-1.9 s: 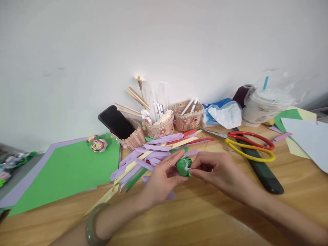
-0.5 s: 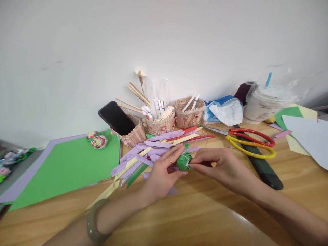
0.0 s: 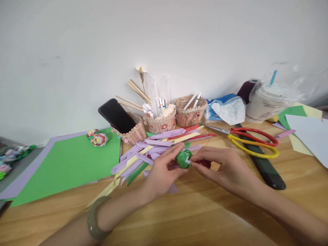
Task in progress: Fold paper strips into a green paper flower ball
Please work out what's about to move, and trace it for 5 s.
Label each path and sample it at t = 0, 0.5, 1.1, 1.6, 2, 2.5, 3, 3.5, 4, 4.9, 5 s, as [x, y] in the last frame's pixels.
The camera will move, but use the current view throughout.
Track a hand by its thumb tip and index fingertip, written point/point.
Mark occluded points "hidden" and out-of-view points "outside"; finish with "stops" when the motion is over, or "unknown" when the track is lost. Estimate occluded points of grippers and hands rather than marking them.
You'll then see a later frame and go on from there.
left hand: [188, 171]/[186, 143] [187, 169]/[184, 144] [188, 170]/[185, 144] [188, 171]/[185, 144] [189, 168]/[185, 143] [183, 162]/[180, 136] [190, 171]/[183, 139] [186, 165]/[181, 136] stops
right hand: [193, 162]/[190, 167] [195, 162]/[188, 162] [192, 161]/[192, 165] [191, 160]/[193, 166] [198, 154]/[194, 160] [198, 158]/[195, 159] [198, 157]/[197, 160] [198, 159]/[195, 161] [196, 160]/[194, 163] [195, 157]/[193, 162] [195, 154]/[194, 164]

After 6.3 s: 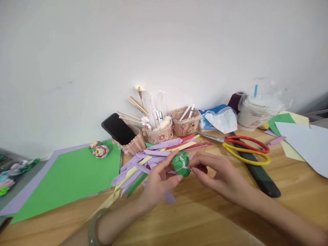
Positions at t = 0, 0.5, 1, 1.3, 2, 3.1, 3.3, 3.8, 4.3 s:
green paper flower ball: [181, 163] [181, 163] [180, 163] [180, 164] [183, 165] [176, 158] [177, 159] [180, 162] [182, 166]
left hand: [183, 177]/[178, 150] [183, 178]/[178, 150] [182, 176]/[178, 148] [182, 177]/[177, 149] [185, 180]/[182, 152] [178, 169]/[173, 146] [179, 170]/[173, 144] [179, 173]/[175, 146] [186, 180]/[182, 150]
right hand: [192, 168]/[189, 174] [185, 168]/[191, 175] [187, 167]/[191, 173] [188, 170]/[189, 174] [186, 175]/[192, 181] [195, 167]/[181, 166] [191, 165]/[184, 164] [190, 168]/[185, 169] [194, 169]/[190, 170]

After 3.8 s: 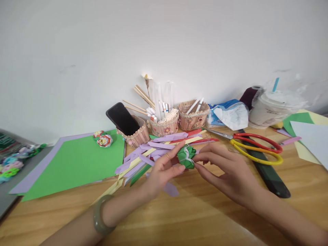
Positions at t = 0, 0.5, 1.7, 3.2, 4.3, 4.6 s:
left hand: [186, 167]/[183, 139] [193, 175]/[189, 144] [187, 163]/[186, 145] [190, 168]/[184, 146] [189, 167]/[181, 147] [188, 167]/[180, 146]
right hand: [198, 163]/[193, 163] [203, 164]/[199, 165] [196, 162]/[195, 167] [192, 160]/[192, 170] [196, 164]/[188, 164] [190, 164]/[189, 168]

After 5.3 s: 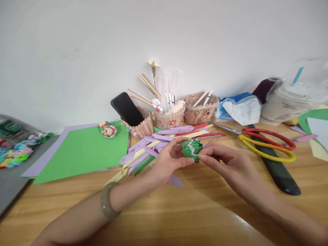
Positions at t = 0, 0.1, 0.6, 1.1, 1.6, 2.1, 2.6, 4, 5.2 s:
left hand: [197, 161]/[189, 140] [195, 159]/[189, 139] [192, 156]/[191, 136] [197, 162]/[193, 136] [196, 165]/[190, 134] [198, 166]/[193, 135] [194, 161]/[186, 131] [199, 167]/[195, 137] [198, 163]/[191, 136]
right hand: [198, 156]/[199, 163] [201, 154]/[197, 160] [211, 154]/[203, 152] [207, 154]/[203, 154] [206, 154]/[201, 156] [205, 155]/[200, 157] [207, 153]/[202, 154] [206, 156]/[201, 158] [200, 154]/[197, 158]

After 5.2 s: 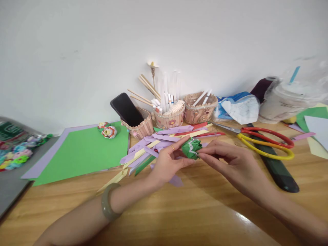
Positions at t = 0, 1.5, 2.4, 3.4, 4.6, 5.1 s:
right hand: [200, 153]/[197, 158] [204, 154]/[200, 159] [200, 156]/[203, 163] [207, 157]/[196, 155] [206, 152]/[208, 161] [207, 153]/[205, 160]

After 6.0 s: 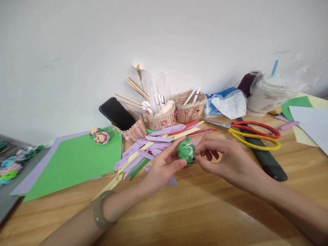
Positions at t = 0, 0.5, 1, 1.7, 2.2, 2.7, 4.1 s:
green paper flower ball: [187, 152] [185, 150] [184, 149] [182, 148] stops
left hand: [187, 161]/[184, 136] [188, 161]/[184, 137] [188, 162]/[183, 137] [188, 160]/[180, 136] [185, 156]/[178, 134] [189, 163]/[182, 138] [187, 160]/[180, 136]
right hand: [198, 155]/[198, 162] [197, 152]/[194, 157] [197, 153]/[195, 158] [195, 151]/[190, 153] [196, 158]/[185, 149] [195, 145]/[196, 156] [190, 150]/[191, 156]

